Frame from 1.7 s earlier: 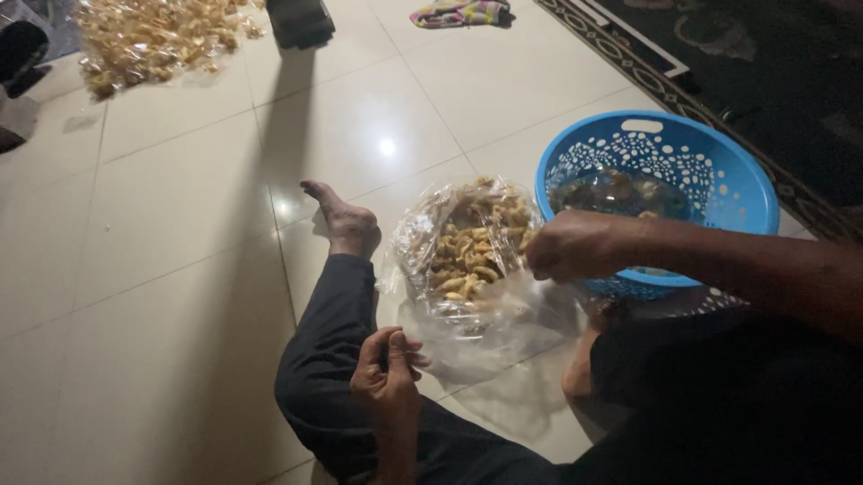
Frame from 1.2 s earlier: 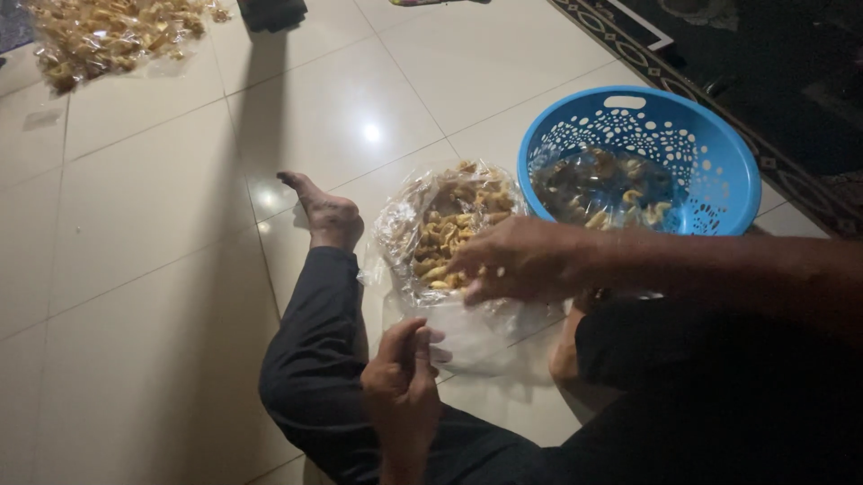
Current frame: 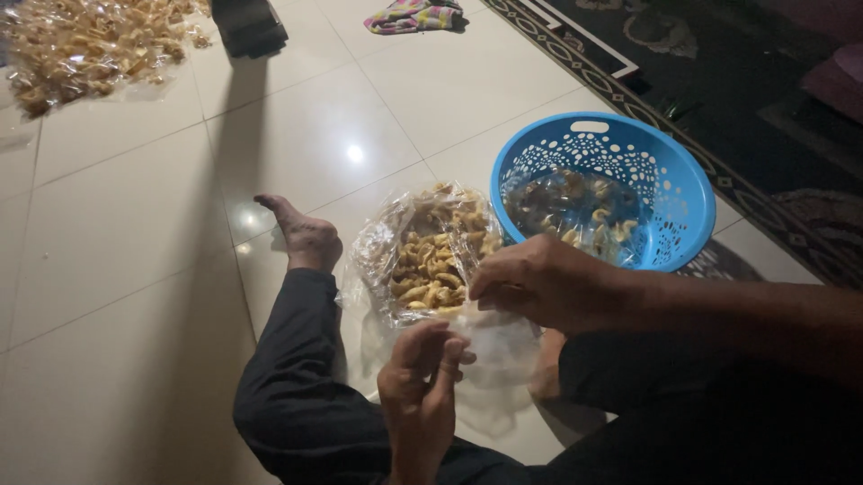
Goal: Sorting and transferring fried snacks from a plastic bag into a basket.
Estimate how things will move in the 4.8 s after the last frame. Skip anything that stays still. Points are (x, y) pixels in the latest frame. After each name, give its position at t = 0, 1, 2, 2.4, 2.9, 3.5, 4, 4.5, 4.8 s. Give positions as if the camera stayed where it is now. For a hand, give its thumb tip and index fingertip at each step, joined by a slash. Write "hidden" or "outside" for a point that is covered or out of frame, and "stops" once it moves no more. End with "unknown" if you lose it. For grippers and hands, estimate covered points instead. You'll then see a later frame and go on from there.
small empty clear plastic bag: (488, 337) (442, 321) (477, 336) (501, 350) (450, 333) (464, 339) (481, 344) (501, 347) (506, 358)
left hand: (454, 342)/(447, 329) (387, 310)/(388, 312) (453, 336)/(441, 321) (466, 339)/(436, 302) (410, 306)/(391, 286) (408, 329)/(427, 302) (297, 242)/(301, 247) stops
right hand: (479, 299)/(479, 298) (482, 348)/(443, 282) (479, 307)/(464, 292) (471, 310)/(499, 305) (473, 367)/(438, 327) (469, 320)/(490, 322) (472, 315)/(463, 295) (474, 312)/(486, 312) (472, 318)/(485, 316)

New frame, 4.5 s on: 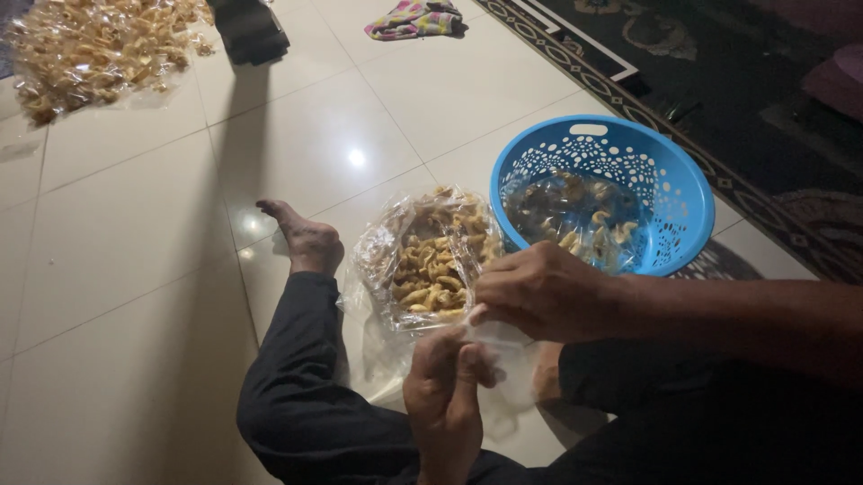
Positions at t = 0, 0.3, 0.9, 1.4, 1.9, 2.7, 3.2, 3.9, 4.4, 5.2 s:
small empty clear plastic bag: (502, 350) (506, 361) (491, 367) (501, 373) (462, 312) (479, 297) (469, 297) (490, 349) (495, 347) (485, 351)
right hand: (474, 315)/(485, 314) (472, 321)/(485, 318) (468, 342)/(468, 335) (470, 331)/(490, 324) (478, 292)/(481, 296) (488, 241)/(494, 254) (486, 270)/(481, 255) (492, 328)/(488, 338) (499, 338)/(499, 344) (480, 363)/(464, 352)

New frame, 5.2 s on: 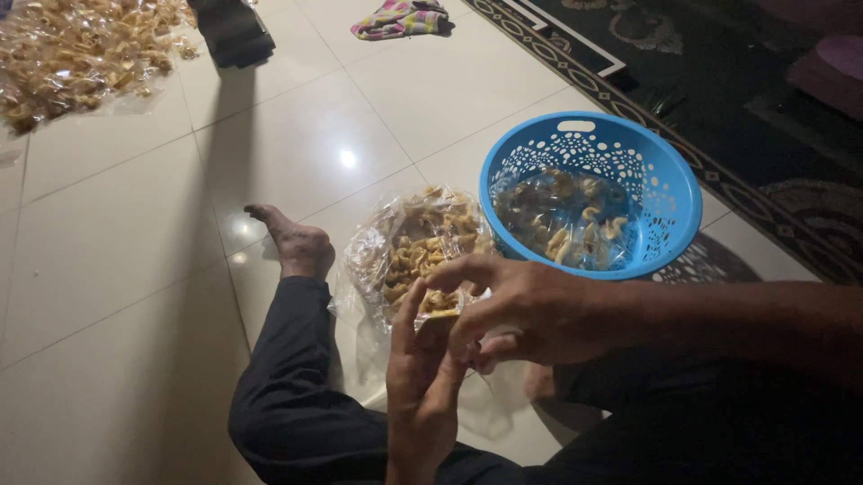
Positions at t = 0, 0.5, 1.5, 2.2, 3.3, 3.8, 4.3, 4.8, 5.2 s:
small empty clear plastic bag: (475, 353) (466, 331) (483, 358) (495, 367) (488, 368) (476, 348) (496, 328) (490, 295) (473, 305)
left hand: (284, 246)/(287, 247) (282, 248)/(285, 248) (288, 254)/(288, 252) (291, 252)/(289, 249) (294, 249)/(288, 245) (295, 248)/(289, 243) (292, 208)/(303, 205) (468, 313)/(473, 296) (465, 308)/(468, 300)
right hand: (466, 368)/(449, 358) (470, 302)/(480, 295) (484, 334)/(482, 341) (491, 346)/(497, 357) (487, 319)/(455, 318) (483, 306)/(491, 310) (491, 303)/(494, 311) (482, 264)/(494, 271) (474, 271)/(470, 275)

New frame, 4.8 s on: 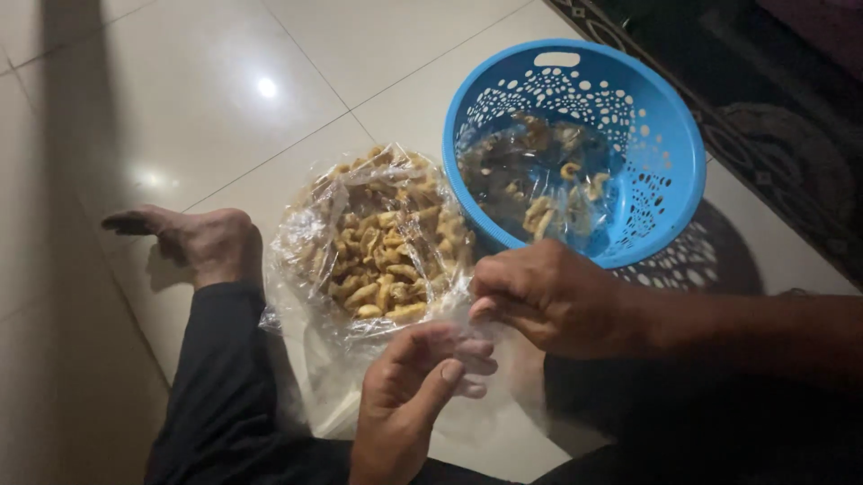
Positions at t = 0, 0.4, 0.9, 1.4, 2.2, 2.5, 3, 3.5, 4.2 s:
small empty clear plastic bag: (485, 344) (461, 352) (447, 340) (465, 375) (465, 349) (468, 358) (473, 363) (477, 353) (456, 351)
left hand: (456, 365)/(457, 334) (448, 352)/(450, 336) (413, 320)/(410, 311) (415, 383)/(444, 338) (425, 368)/(413, 362) (352, 390)/(339, 393) (331, 345)/(290, 355) (333, 349)/(288, 353) (325, 399)/(319, 411)
right hand: (477, 312)/(490, 308) (461, 308)/(456, 315) (474, 417)/(471, 406) (467, 352)/(447, 351) (486, 332)/(488, 334) (491, 325)/(485, 333) (491, 322)/(488, 328) (497, 317)/(496, 325) (493, 335)/(479, 332)

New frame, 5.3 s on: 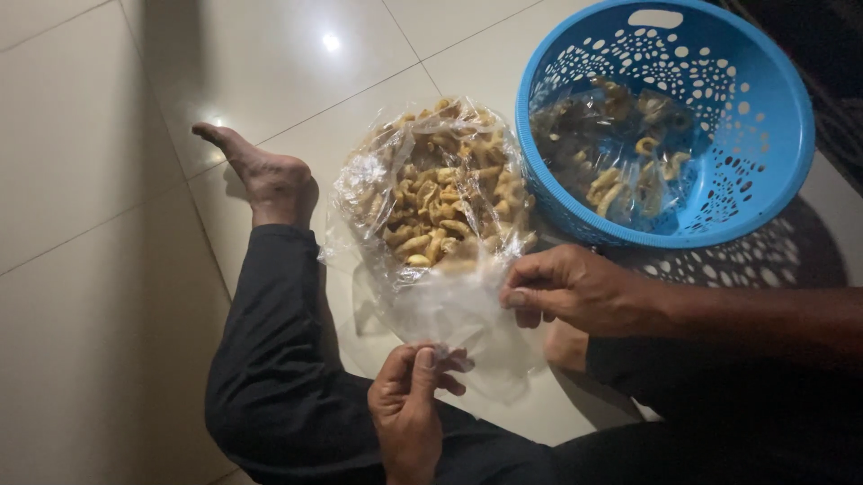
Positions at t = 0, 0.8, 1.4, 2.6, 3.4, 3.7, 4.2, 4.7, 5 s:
small empty clear plastic bag: (465, 310) (468, 312) (464, 302) (464, 289) (469, 274) (469, 275) (467, 279) (496, 310) (498, 310)
left hand: (427, 351)/(445, 354) (413, 339)/(419, 334) (445, 336)/(434, 332) (451, 333)/(441, 326) (439, 353)/(408, 342) (447, 338)/(453, 309) (429, 288)/(432, 280) (419, 319)/(441, 308) (464, 327)/(456, 297)
right hand: (502, 299)/(514, 320) (514, 303)/(513, 317) (513, 307)/(518, 314) (519, 274)/(516, 277) (524, 274)/(523, 277) (520, 274)/(522, 275) (532, 346)/(509, 328) (525, 289)/(554, 294) (521, 298)/(546, 300)

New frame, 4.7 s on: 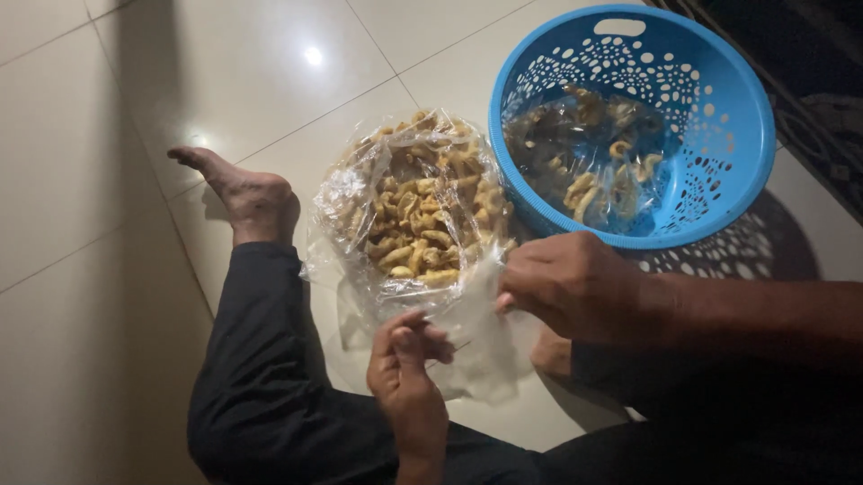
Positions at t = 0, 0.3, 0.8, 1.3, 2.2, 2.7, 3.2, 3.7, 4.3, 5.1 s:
small empty clear plastic bag: (475, 317) (475, 317) (485, 352) (494, 354) (479, 330) (454, 309) (468, 274) (464, 293) (471, 273) (463, 292)
left hand: (400, 330)/(422, 317) (441, 336)/(432, 307) (488, 353)/(492, 346) (485, 347)/(499, 347) (474, 341)/(494, 334) (500, 339)/(470, 330) (469, 319)/(478, 329) (493, 325)/(466, 304) (504, 322)/(454, 288) (470, 310)/(481, 312)
right hand: (500, 296)/(529, 299) (496, 304)/(522, 305) (497, 350)/(526, 336) (501, 368)/(527, 339) (493, 312)/(517, 312) (497, 309)/(501, 306) (498, 302)/(505, 298) (497, 308)/(497, 302) (495, 306)/(498, 301) (476, 311)/(486, 298)

